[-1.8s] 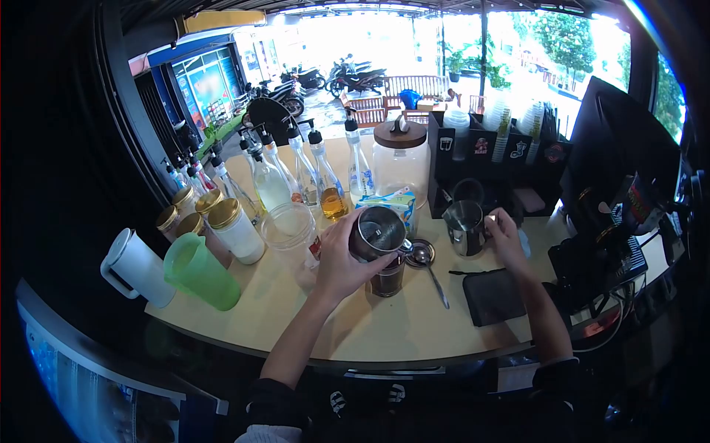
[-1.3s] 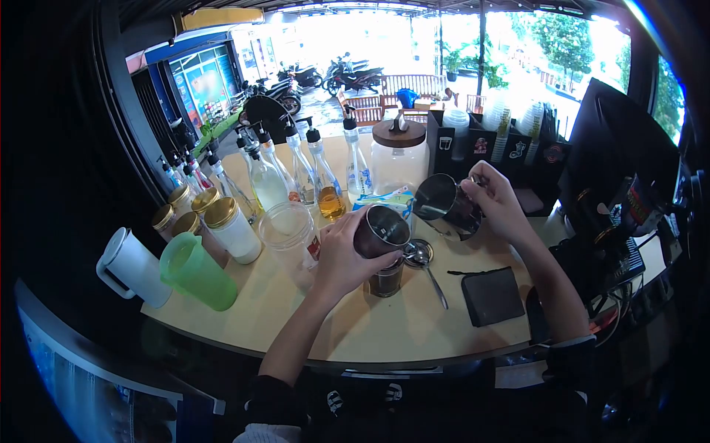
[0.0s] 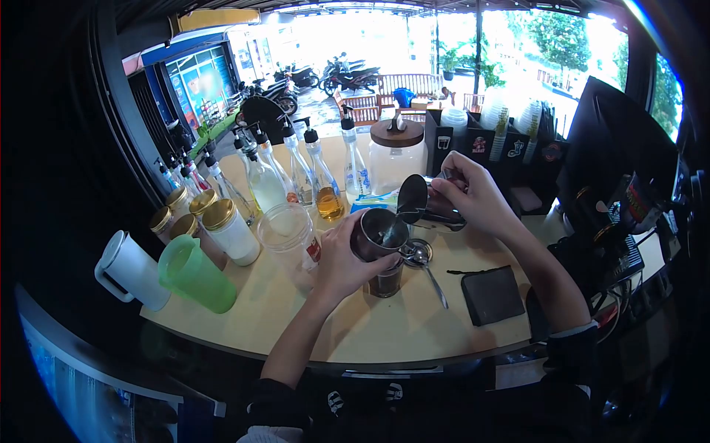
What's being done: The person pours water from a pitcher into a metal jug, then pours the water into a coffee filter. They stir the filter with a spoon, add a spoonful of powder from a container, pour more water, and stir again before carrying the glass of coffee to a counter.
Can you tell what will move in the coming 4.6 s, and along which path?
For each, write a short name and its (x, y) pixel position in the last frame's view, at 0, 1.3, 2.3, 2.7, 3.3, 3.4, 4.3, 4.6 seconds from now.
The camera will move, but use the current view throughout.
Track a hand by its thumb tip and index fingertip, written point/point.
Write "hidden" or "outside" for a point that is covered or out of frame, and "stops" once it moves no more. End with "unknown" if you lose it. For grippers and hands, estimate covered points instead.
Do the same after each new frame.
small steel jug: (429, 203) (419, 195) (430, 202) (454, 208) (469, 242) stops
left hand: (395, 254)/(369, 209) (399, 255)/(370, 210) (392, 252)/(364, 205) (389, 244)/(360, 203) (388, 247)/(361, 208) (390, 249)/(363, 210) (382, 257)/(350, 207) (283, 245)/(268, 222)
right hand: (434, 180)/(452, 180) (419, 169)/(436, 169) (436, 174)/(452, 178) (470, 182)/(477, 190) (487, 227)/(491, 234) (487, 228)/(489, 235) (486, 230)/(496, 222) (392, 227)/(394, 213)

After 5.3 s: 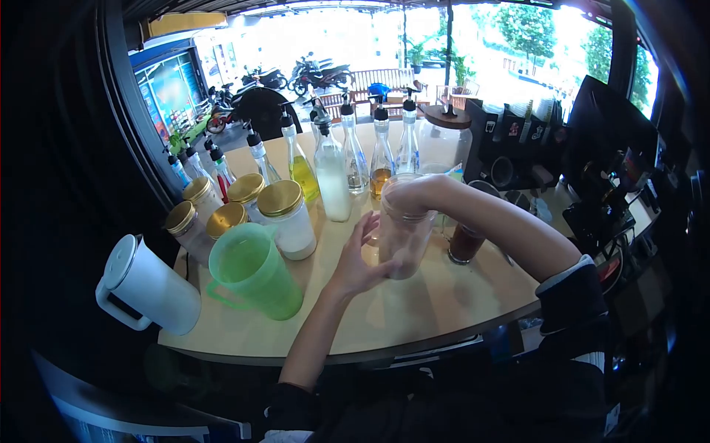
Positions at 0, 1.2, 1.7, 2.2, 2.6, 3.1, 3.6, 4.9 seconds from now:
steel coffee filter cup: (480, 193) (480, 193) (480, 193) (480, 193) (480, 193) (480, 193) (477, 209) (475, 208)
white plastic spoon: hidden (404, 238) (406, 237) (413, 201) (422, 178) (502, 166) (512, 180) (508, 194)
left hand: (401, 266)/(374, 210) (380, 235)/(377, 211) (377, 239)/(376, 213) (376, 240)/(372, 211) (396, 229)/(377, 194) (497, 224)/(484, 182) (496, 224)/(467, 189) (494, 226)/(467, 194)
right hand: (395, 221)/(395, 217) (413, 215)/(416, 206) (414, 209)/(420, 206) (423, 189)/(420, 191) (451, 169)/(450, 169) (524, 168)/(521, 165) (529, 180)/(527, 177) (526, 198)/(525, 193)

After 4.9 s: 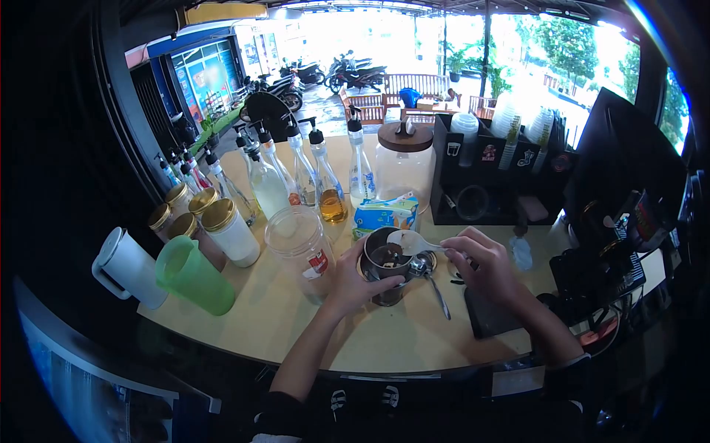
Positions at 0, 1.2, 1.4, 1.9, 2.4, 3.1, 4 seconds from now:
steel coffee filter cup: (387, 251) (379, 270) (379, 272) (387, 251) stops
small steel jug: (469, 255) (469, 255) (469, 255) (469, 255) (469, 253) (447, 226) (431, 223)
right hand: (448, 251)/(447, 244) (336, 232)/(324, 223) (329, 239)/(315, 229) (494, 233)/(497, 222) (488, 246)/(485, 254) (460, 190)/(469, 202) (434, 192)/(452, 197)

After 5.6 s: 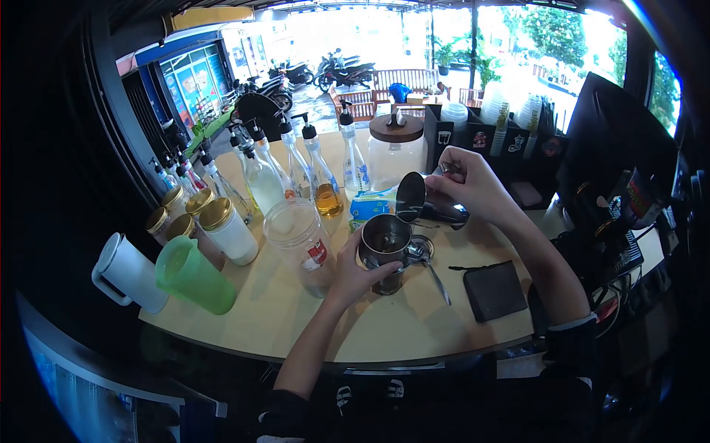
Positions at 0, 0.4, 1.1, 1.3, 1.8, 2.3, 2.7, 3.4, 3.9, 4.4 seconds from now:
steel coffee filter cup: hidden (385, 240) (386, 241) (386, 240) (386, 241) (384, 240) (384, 234) (379, 226) (379, 229) (378, 233)
small steel jug: (429, 203) (424, 203) (431, 202) (429, 204) (417, 208) (433, 212) (453, 207) (469, 238) (465, 231) (465, 231)
right hand: (426, 178)/(444, 176) (419, 177)/(438, 175) (428, 177)/(438, 173) (425, 179)/(438, 175) (410, 183)/(429, 180) (432, 188)/(450, 187) (458, 176)/(474, 181) (484, 220)/(489, 227) (481, 240)/(483, 233) (436, 285)/(433, 281)

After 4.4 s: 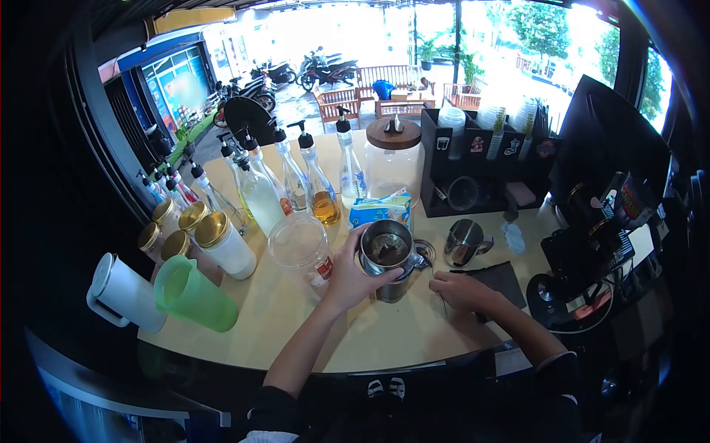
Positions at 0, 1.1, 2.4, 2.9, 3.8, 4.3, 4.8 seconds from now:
steel coffee filter cup: (386, 247) (394, 248) (394, 251) (396, 250) stops
long metal spoon: (438, 286) (419, 275) (434, 248) (435, 237) (442, 235) (448, 232) (448, 233)
left hand: (401, 269)/(375, 222) (402, 276)/(391, 220) (398, 277)/(396, 220) (397, 276)/(404, 219) stops
right hand: (439, 290)/(436, 286) (433, 280)/(412, 261) (429, 248)/(425, 245) (431, 236)/(423, 239) (439, 229)/(431, 236) (440, 231)/(434, 236) (443, 228)/(436, 231)

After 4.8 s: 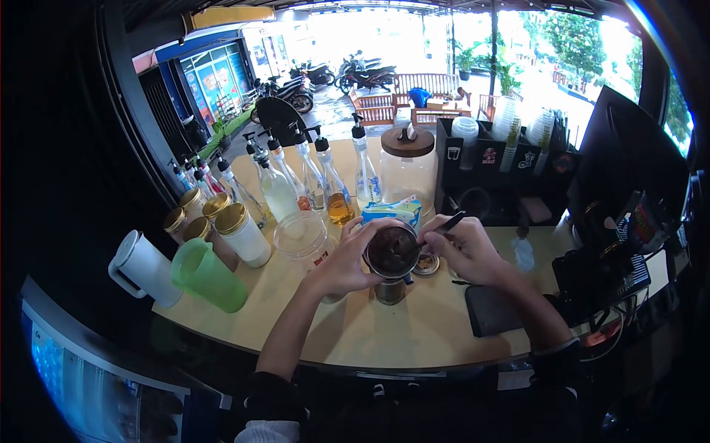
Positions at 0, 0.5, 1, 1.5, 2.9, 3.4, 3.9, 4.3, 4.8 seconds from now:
long metal spoon: (428, 238) (420, 231) (408, 267) (405, 268) (407, 265) (416, 263) (424, 251) (424, 239) (417, 235)
left hand: (390, 279)/(399, 223) (394, 268)/(386, 216) (402, 265)/(381, 217) (405, 262)/(384, 221) (397, 270)/(380, 214) (390, 270)/(383, 214) (389, 271)/(389, 217) (386, 273)/(392, 219) (383, 274)/(394, 222)
right hand: (428, 234)/(423, 236) (427, 234)/(425, 227) (408, 270)/(404, 253) (409, 277)/(402, 262) (416, 282)/(400, 260) (414, 275)/(407, 260) (424, 252)/(413, 247) (426, 235)/(414, 239) (416, 231)/(410, 234)

